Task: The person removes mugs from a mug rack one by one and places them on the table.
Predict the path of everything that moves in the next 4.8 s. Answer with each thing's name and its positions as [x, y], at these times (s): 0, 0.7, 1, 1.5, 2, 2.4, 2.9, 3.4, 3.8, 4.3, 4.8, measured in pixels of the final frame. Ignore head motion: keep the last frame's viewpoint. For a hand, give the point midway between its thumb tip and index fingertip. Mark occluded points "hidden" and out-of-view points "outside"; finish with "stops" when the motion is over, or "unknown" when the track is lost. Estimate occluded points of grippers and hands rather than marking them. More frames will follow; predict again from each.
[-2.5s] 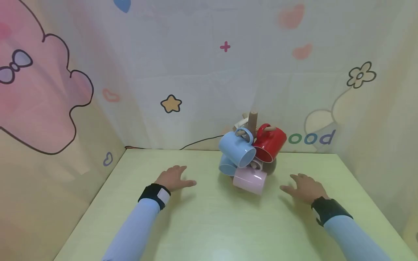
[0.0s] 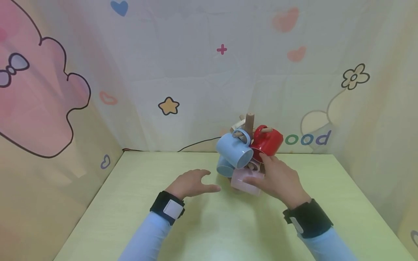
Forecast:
right hand: [250, 166] [246, 156] [244, 152] [242, 154] [242, 154] [242, 155] [242, 155] [242, 155] [249, 149] [266, 140] [272, 140]

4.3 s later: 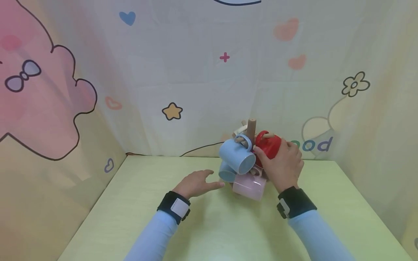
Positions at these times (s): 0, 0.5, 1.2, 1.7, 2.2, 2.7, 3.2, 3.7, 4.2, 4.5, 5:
red mug: [269, 148] [268, 151] [272, 151] [281, 147] [286, 152] [279, 167] [257, 181] [245, 187] [240, 191] [238, 194] [216, 192]
right hand: [268, 145] [274, 145] [273, 147] [282, 144] [286, 148] [280, 163] [259, 175] [247, 182] [241, 186] [239, 189] [266, 202]

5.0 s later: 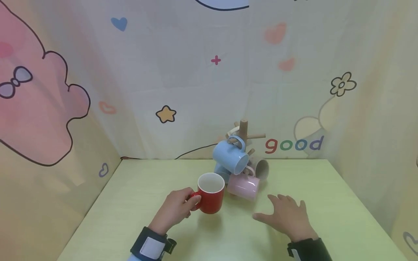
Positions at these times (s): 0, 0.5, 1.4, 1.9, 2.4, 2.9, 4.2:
red mug: [210, 193] [183, 187] [136, 191] [127, 195] [123, 198] [122, 201] [122, 203]
left hand: [202, 196] [180, 192] [138, 197] [129, 201] [125, 203] [125, 206] [125, 199]
right hand: [259, 201] [267, 209] stops

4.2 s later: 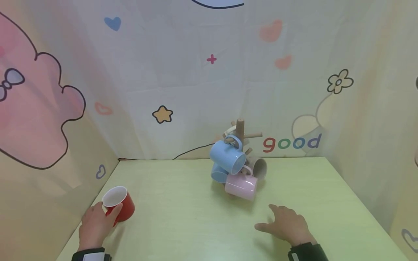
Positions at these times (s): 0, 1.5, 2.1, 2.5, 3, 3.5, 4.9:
left hand: [122, 201] [188, 201] [197, 204] stops
right hand: [263, 211] [254, 189] [244, 169] [239, 159] [234, 156] stops

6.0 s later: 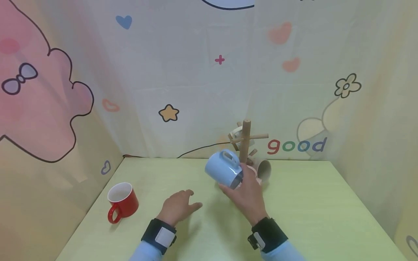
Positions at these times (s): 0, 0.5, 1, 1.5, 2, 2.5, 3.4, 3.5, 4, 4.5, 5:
light blue mug: [224, 170] [223, 176] [220, 182] [217, 189] [212, 194] [212, 196] [212, 191] [209, 195] [201, 189] [196, 183] [187, 176]
left hand: [201, 195] [201, 188] [202, 182] [202, 181] [205, 182] [204, 187] [203, 187] [204, 187] [198, 186] [193, 185] [185, 182]
right hand: [232, 172] [231, 178] [227, 183] [224, 190] [221, 194] [220, 196] [219, 196] [219, 196] [224, 192] [240, 191] [259, 191]

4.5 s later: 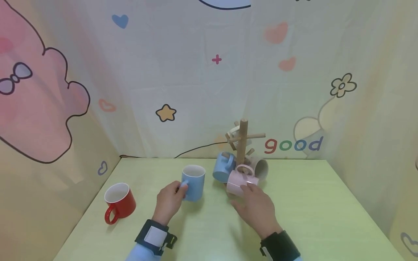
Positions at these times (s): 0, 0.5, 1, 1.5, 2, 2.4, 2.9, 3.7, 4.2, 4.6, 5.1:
light blue mug: [193, 183] [185, 176] [176, 174] [168, 179] [158, 186] [155, 191] [150, 195] [147, 199] [145, 199] stops
left hand: [190, 184] [183, 182] [176, 182] [168, 187] [161, 193] [157, 198] [152, 202] [146, 205] [144, 208] stops
right hand: [238, 190] [256, 190] [263, 203] [264, 207] [263, 207] [262, 208] stops

